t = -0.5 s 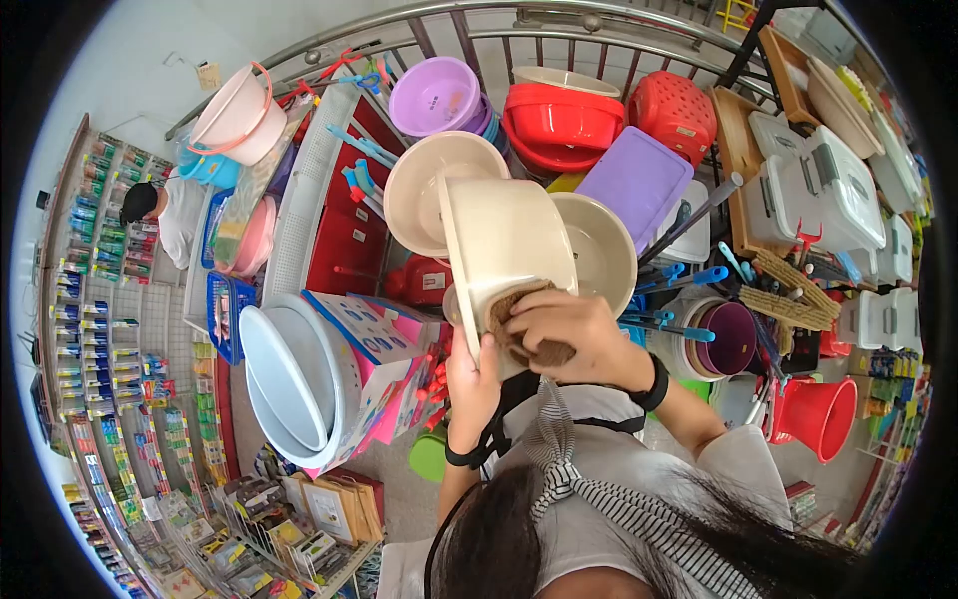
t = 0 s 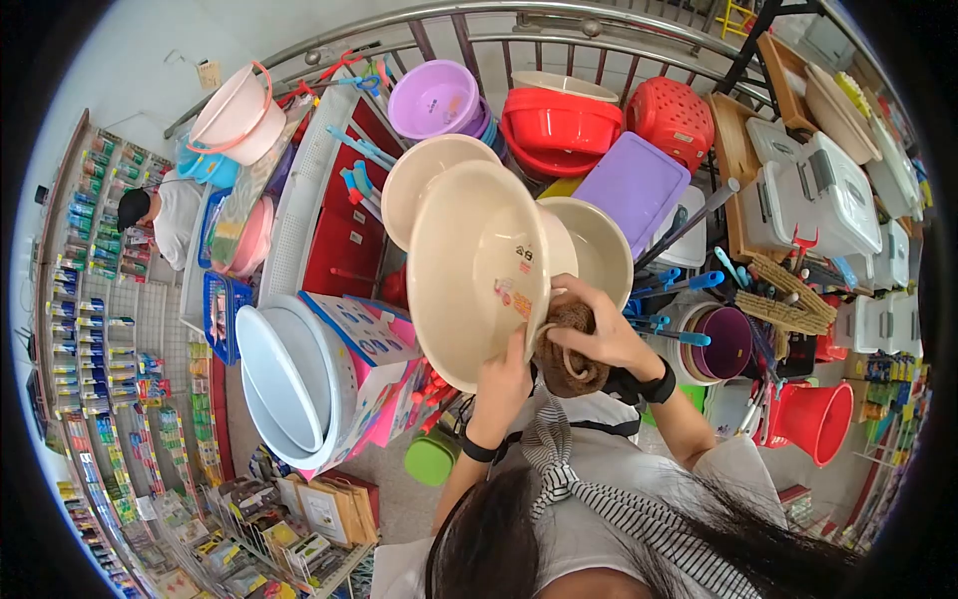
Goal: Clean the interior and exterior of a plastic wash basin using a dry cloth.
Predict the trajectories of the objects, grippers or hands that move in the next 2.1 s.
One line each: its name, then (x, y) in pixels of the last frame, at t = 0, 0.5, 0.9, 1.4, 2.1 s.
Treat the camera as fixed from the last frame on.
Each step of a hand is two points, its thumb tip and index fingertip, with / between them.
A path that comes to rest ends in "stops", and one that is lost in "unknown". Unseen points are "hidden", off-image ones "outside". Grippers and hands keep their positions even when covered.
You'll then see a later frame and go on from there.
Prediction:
beige plastic wash basin: (488, 273) (517, 254) (511, 304) (462, 293) (429, 191)
brown cloth: (569, 352) (592, 362) (638, 372) (578, 349) (507, 227)
left hand: (520, 356)/(519, 323) (545, 368)/(543, 335) (427, 340)/(419, 329) (403, 359)/(405, 350) (385, 237)/(382, 242)
right hand: (549, 338)/(542, 293) (572, 312)/(570, 296) (616, 341)/(611, 331) (550, 311)/(550, 309) (488, 179)/(501, 179)

